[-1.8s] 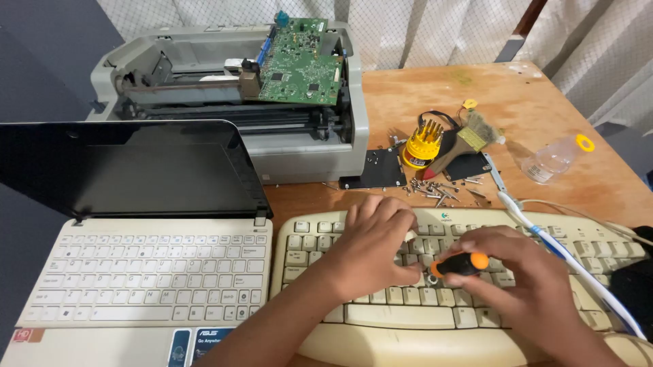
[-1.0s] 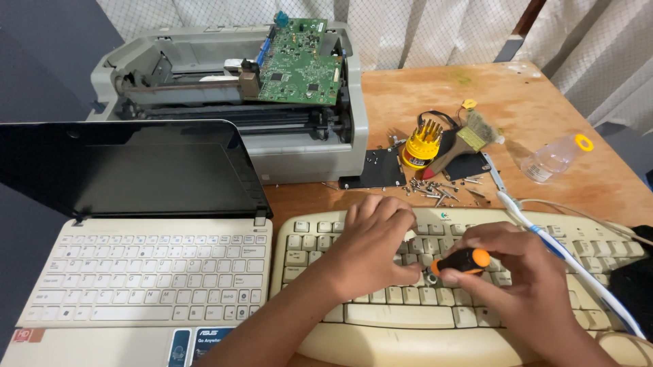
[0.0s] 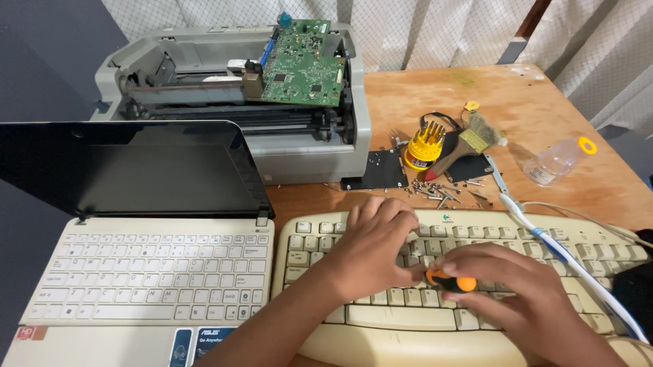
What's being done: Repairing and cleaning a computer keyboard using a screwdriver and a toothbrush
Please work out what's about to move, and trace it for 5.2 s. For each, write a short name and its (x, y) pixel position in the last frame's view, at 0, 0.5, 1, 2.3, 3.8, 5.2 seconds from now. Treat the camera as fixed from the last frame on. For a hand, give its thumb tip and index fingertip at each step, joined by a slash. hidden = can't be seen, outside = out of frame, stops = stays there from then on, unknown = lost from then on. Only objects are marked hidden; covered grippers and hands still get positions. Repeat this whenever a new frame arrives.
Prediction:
orange and black screwdriver: (447, 280) (453, 274) (449, 274) (484, 250) stops
blue and white toothbrush: (570, 262) (570, 262) (570, 262) (550, 237) (472, 218) (485, 214)
beige keycap: (412, 236) (414, 236) (413, 235) (418, 198) (418, 190) (417, 183)
left hand: (423, 275)/(412, 236) (418, 275)/(412, 237) (418, 276)/(410, 236) (420, 211)/(428, 190) (418, 200)/(418, 183) (415, 198)/(415, 178)
right hand: (447, 302)/(447, 273) (462, 292)/(451, 263) (457, 290)/(442, 265) (519, 244)/(519, 233) (478, 237)/(472, 210) (493, 235)/(487, 209)

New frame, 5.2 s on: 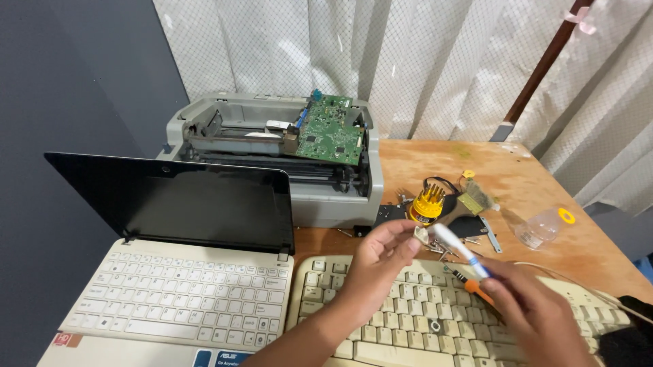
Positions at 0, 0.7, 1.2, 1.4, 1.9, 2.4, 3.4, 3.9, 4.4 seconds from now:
orange and black screwdriver: (477, 291) (477, 291) (477, 291) (477, 291) (477, 291) (477, 291) (477, 291) (488, 292) (454, 312)
blue and white toothbrush: (480, 268) (474, 272) (499, 279) (468, 304) (444, 321) (442, 324) (452, 314) (541, 267) (477, 276)
beige keycap: (421, 234) (422, 237) (443, 268) (451, 288) hidden hidden hidden hidden (432, 329)
left hand: (419, 246)/(419, 231) (417, 248)/(419, 235) (443, 279)/(444, 264) (445, 315)/(450, 280) (427, 296)/(430, 288) (433, 330)/(435, 282) (426, 329)/(429, 268) (425, 331)/(432, 270) (424, 328)/(430, 283)
right hand: (487, 288)/(481, 265) (485, 294)/(478, 271) (481, 303)/(485, 272) (463, 321)/(459, 297) (436, 336)/(443, 331) (441, 333)/(441, 332) (453, 326)/(449, 322) (504, 309)/(506, 275) (454, 321)/(470, 305)

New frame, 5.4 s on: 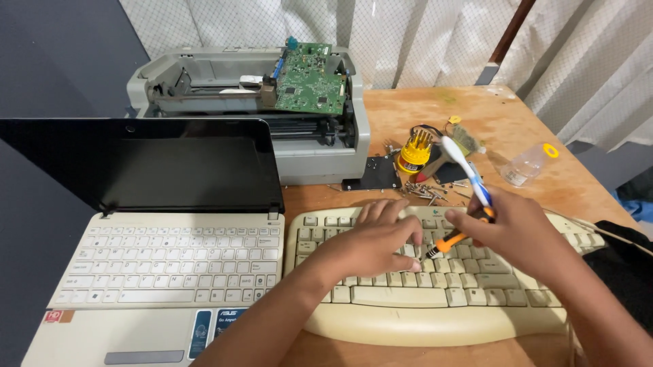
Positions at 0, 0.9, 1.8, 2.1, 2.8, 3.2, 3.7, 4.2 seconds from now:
orange and black screwdriver: (449, 242) (462, 252) (443, 255) (459, 260) (475, 257) (449, 251) (463, 257) (463, 257)
blue and white toothbrush: (480, 191) (482, 264) (458, 270) (489, 273) (505, 280) (466, 270) (491, 273) (488, 271)
left hand: (415, 267)/(414, 251) (416, 273)/(422, 267) (417, 268)/(418, 263) (416, 271)/(420, 265) (415, 271)/(418, 266) (414, 270)/(415, 263) (415, 269)/(422, 264) (418, 270)/(420, 267)
right hand: (447, 216)/(471, 226) (454, 267)/(457, 249) (457, 261)/(454, 255) (454, 273)/(455, 258) (473, 275)/(475, 254) (460, 263)/(459, 251) (458, 269)/(463, 254) (461, 269)/(453, 250)

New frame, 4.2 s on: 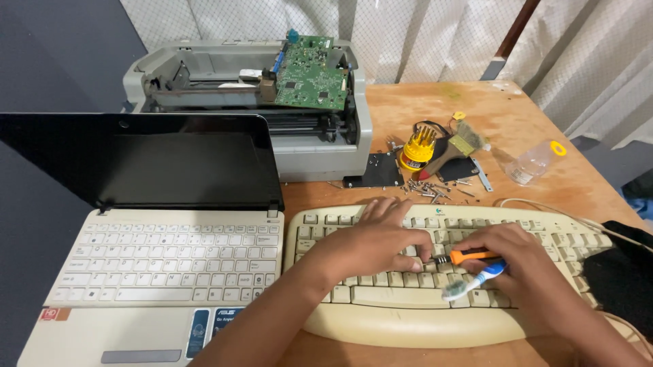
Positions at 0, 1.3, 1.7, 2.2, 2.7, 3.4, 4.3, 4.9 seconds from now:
orange and black screwdriver: (465, 257) (494, 237) (510, 240) (510, 240) (510, 236) (459, 245) (447, 252) (443, 259)
blue and white toothbrush: (491, 271) (520, 265) (551, 233) (491, 203) (501, 216) stops
beige keycap: hidden (416, 247) (420, 213) (421, 219) stops
left hand: (419, 269)/(421, 266) (417, 256)/(419, 249) (422, 222)/(424, 210) (424, 225)/(418, 216) stops
right hand: (464, 268)/(456, 249) (497, 258)/(492, 233) (542, 232)/(532, 207) (515, 216)/(505, 210) (507, 246)/(504, 229) (461, 261)/(470, 223) (449, 267)/(452, 234) (442, 276)/(438, 249)

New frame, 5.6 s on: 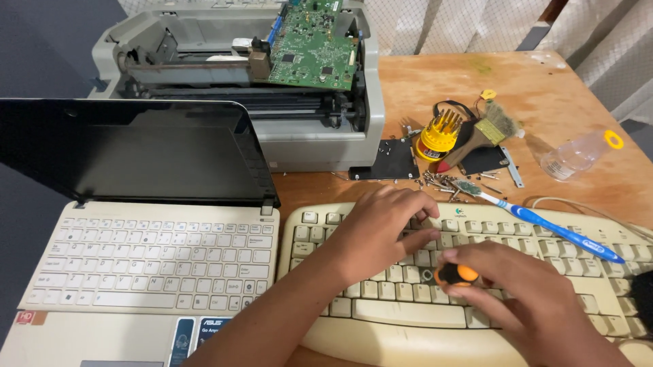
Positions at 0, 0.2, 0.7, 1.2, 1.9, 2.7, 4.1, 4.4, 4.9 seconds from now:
orange and black screwdriver: (453, 274) (465, 267) (453, 284) (461, 267) (461, 266) (454, 270) (455, 275) (458, 278) (456, 272)
right hand: (452, 295)/(445, 260) (461, 294)/(467, 252) (460, 304)/(442, 276) (469, 285)/(454, 252) (469, 282)/(451, 252) (480, 281)/(448, 262) (447, 295)/(461, 258) (444, 302)/(470, 264) (446, 291)/(465, 255)

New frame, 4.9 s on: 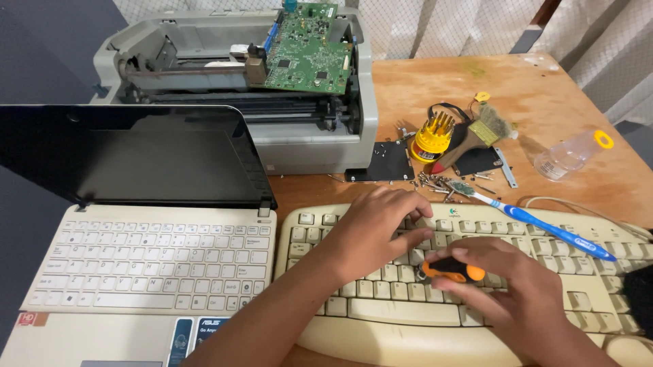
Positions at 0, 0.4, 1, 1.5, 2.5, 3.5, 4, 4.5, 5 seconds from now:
orange and black screwdriver: (448, 270) (445, 270) (445, 270) (452, 264) (446, 270) (459, 265) (456, 275) (445, 297) (504, 232)
right hand: (438, 289)/(456, 253) (437, 288)/(447, 250) (433, 289)/(446, 251) (439, 286)/(466, 241) (458, 284)/(437, 255) (447, 284)/(451, 249) (442, 289)/(442, 273) (436, 297)/(426, 292) (496, 239)/(512, 216)

